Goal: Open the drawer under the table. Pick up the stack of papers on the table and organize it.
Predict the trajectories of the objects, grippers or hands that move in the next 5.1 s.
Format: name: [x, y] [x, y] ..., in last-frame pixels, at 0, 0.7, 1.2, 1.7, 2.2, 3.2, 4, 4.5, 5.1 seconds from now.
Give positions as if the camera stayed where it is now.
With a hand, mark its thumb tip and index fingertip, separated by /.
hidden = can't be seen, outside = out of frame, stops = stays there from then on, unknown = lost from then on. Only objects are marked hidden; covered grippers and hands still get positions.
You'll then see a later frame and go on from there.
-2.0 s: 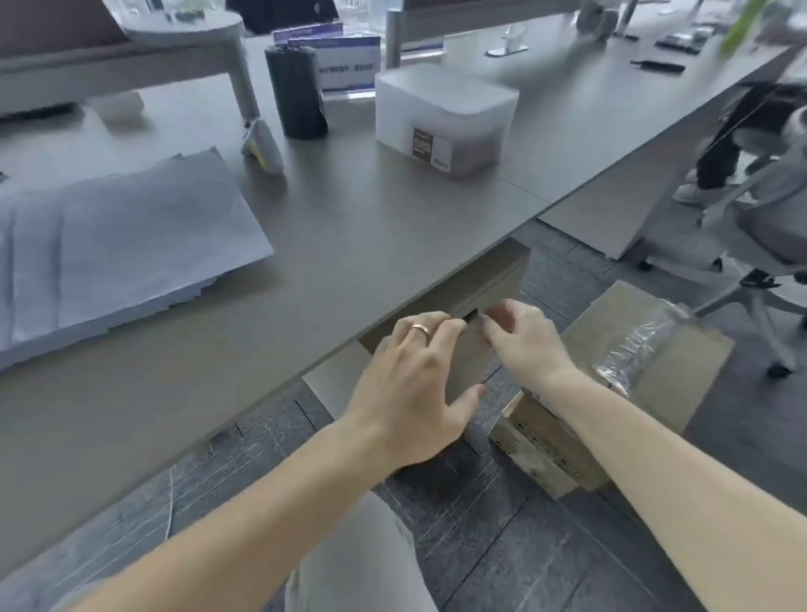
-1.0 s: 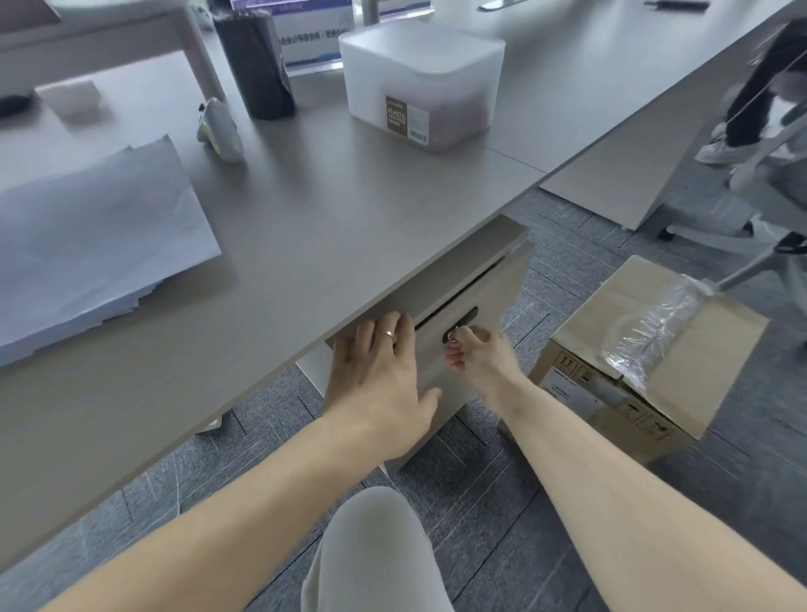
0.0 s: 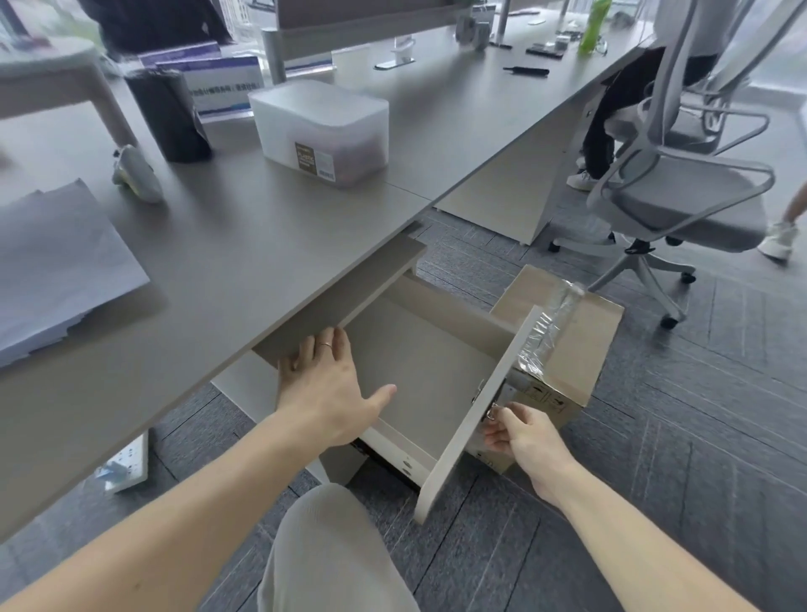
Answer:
beige desk drawer: [469, 399] [398, 426] stops
stack of white papers: [53, 268] [53, 268] outside outside outside outside outside outside outside
left hand: [393, 380]/[336, 326] [221, 295]/[211, 233] outside outside outside unknown
right hand: [501, 413]/[486, 423] [477, 291]/[480, 292] outside/[104, 235] outside outside outside outside outside outside

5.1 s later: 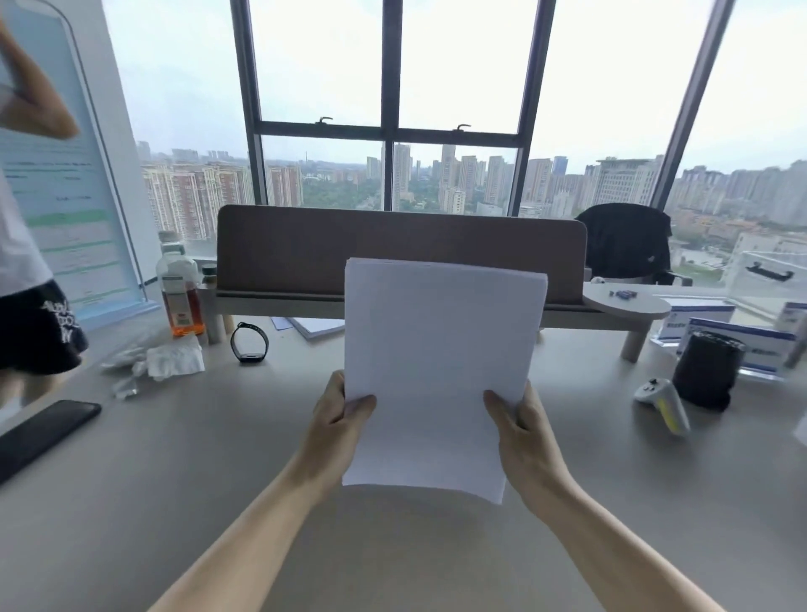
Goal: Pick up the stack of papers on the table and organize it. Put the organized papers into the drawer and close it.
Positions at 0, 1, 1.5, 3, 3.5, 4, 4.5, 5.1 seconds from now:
stack of white papers: [438, 379] outside outside hidden hidden outside outside outside
left hand: [368, 407]/[375, 387] outside outside unknown
right hand: [489, 400]/[486, 382] outside unknown

